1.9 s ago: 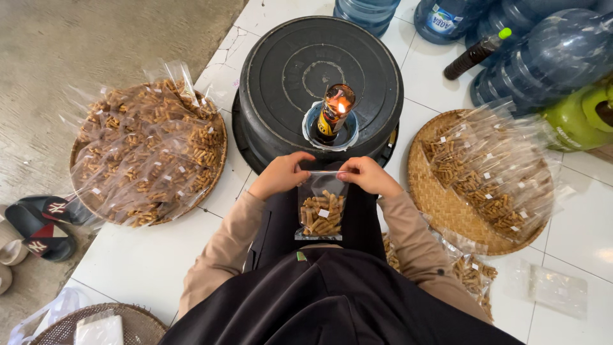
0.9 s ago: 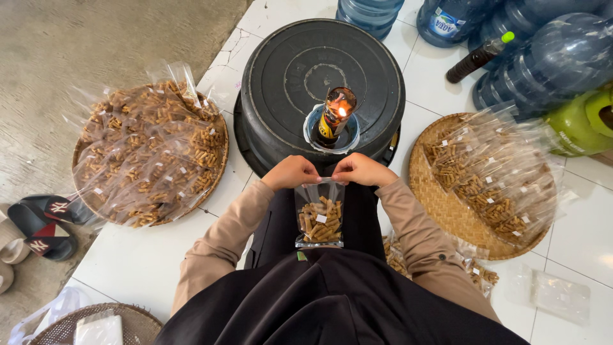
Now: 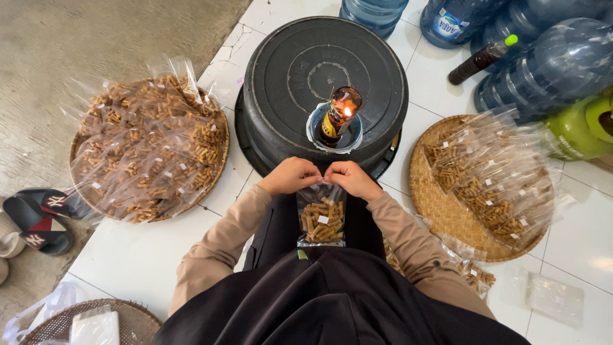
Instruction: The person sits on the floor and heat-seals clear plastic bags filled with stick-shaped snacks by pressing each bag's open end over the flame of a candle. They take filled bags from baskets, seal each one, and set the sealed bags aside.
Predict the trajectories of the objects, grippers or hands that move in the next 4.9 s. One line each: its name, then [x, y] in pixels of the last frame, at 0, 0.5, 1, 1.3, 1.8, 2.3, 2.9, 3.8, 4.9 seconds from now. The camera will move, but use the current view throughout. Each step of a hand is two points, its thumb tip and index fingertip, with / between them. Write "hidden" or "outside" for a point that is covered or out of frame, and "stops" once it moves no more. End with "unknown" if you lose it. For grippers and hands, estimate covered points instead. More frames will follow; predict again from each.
clear plastic bag of stick snacks: [322, 215] [322, 216] [323, 218] [324, 210] [330, 190] [339, 178] [340, 170] [338, 166] [338, 165]
left hand: [321, 181]/[319, 179] [300, 186]/[300, 185] [325, 191]/[321, 194] [327, 190]/[321, 194] [331, 177]/[326, 179] [335, 152]/[336, 152] [329, 143]/[330, 144] [328, 141]/[328, 143] [329, 138]/[330, 140]
right hand: [325, 177]/[323, 180] [326, 184]/[327, 186] [331, 188]/[331, 189] [340, 187]/[343, 187] [357, 172]/[361, 174] [342, 151]/[344, 148] [351, 136]/[343, 137] [349, 135]/[347, 136] [351, 134]/[350, 135]

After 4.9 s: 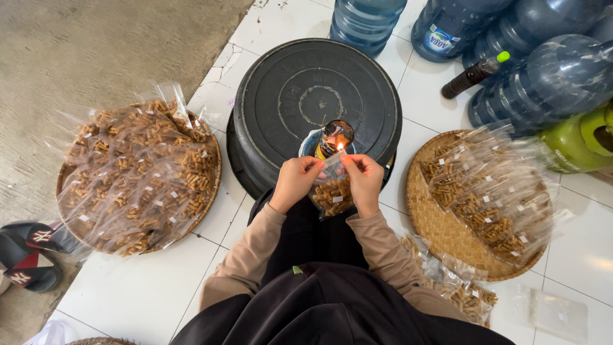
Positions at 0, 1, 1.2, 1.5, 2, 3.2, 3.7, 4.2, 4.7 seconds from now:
clear plastic bag of stick snacks: [332, 190] [334, 186] [333, 186] [331, 186] [335, 183] [338, 181] [336, 182] [339, 181] [342, 179]
right hand: [345, 158]/[344, 158] [352, 153]/[350, 153] [349, 154]/[347, 154] [348, 155]/[345, 155] [353, 152]/[352, 152] [359, 150]/[357, 150] [356, 149]/[354, 150] [358, 147]/[357, 148] [363, 147]/[360, 149]

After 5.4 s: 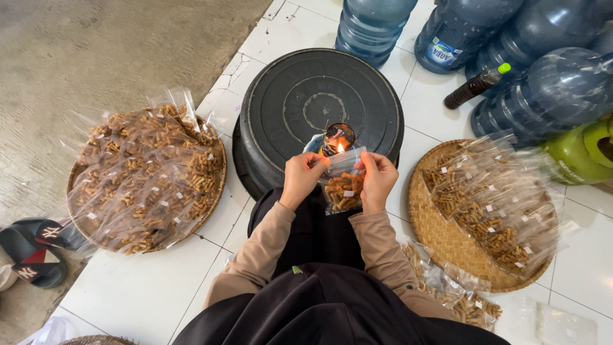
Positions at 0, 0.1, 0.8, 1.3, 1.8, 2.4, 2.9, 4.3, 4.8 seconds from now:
clear plastic bag of stick snacks: [344, 185] [344, 184] [348, 184] [350, 182] [351, 182] [352, 182] [349, 182] [355, 182] [357, 180]
right hand: [366, 153]/[364, 154] [366, 153]/[364, 154] [371, 150]/[369, 152] [374, 151]/[372, 152] [375, 151]/[373, 152] [378, 151]/[377, 153] [372, 151]/[370, 152] [381, 151]/[380, 153] [384, 150]/[383, 153]

